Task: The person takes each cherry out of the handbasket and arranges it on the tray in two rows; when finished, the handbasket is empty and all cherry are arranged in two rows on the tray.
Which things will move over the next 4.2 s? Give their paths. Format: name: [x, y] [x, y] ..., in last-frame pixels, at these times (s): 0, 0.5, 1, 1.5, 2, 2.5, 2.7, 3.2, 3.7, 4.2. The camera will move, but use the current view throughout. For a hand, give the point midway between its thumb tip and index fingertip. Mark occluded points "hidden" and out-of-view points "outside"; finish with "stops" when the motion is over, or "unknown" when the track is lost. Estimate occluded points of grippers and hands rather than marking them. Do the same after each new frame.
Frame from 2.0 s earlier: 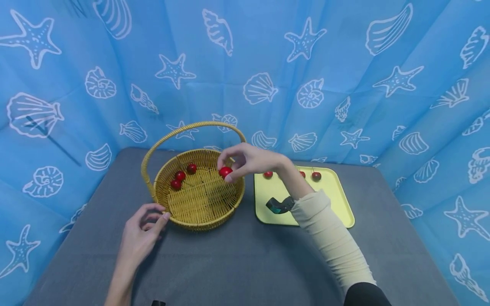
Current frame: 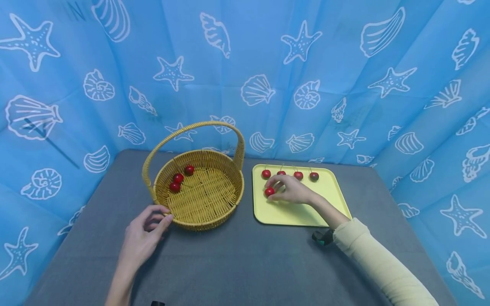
dark red cherry: [189, 170] [189, 170] [189, 170] [189, 170] [189, 170] [189, 170] [180, 171] [181, 174] [188, 172] [207, 174]
right hand: [272, 195] [275, 187] [257, 181] [219, 175] [191, 167] [185, 168] [185, 172] [185, 177] [191, 175] [205, 180]

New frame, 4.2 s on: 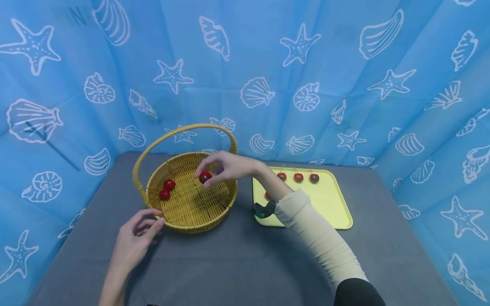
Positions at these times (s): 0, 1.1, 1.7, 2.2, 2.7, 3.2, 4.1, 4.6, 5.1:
dark red cherry: [205, 177] [285, 187] [284, 193] stops
right hand: [205, 182] [288, 191] [287, 197] [290, 190] [273, 184] [237, 182] [187, 177] [180, 175] [175, 182]

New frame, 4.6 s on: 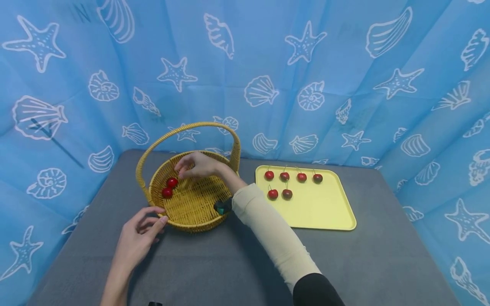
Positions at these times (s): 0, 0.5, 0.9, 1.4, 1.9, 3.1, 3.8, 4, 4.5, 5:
red cherry: [172, 183] [172, 183] [175, 186] [184, 173] [208, 170] [298, 188] [303, 193] stops
right hand: [183, 174] [178, 181] [179, 186] [186, 173] [209, 171] [301, 190] [304, 196] [304, 196] [308, 192] [288, 187]

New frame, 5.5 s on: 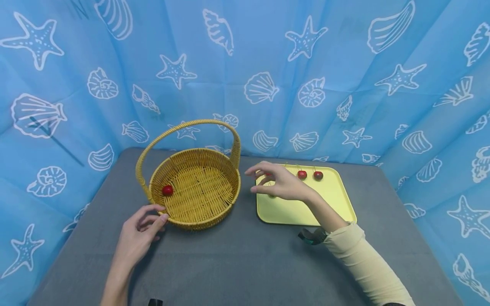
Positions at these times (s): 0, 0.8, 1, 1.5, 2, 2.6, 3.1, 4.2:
red cherry: [168, 190] [168, 190] [168, 190] [168, 190] [168, 190] [168, 191] [184, 169] [282, 176]
right hand: [254, 183] [193, 179] [185, 177] [178, 176] [173, 184] [172, 192] [187, 172] [282, 183]

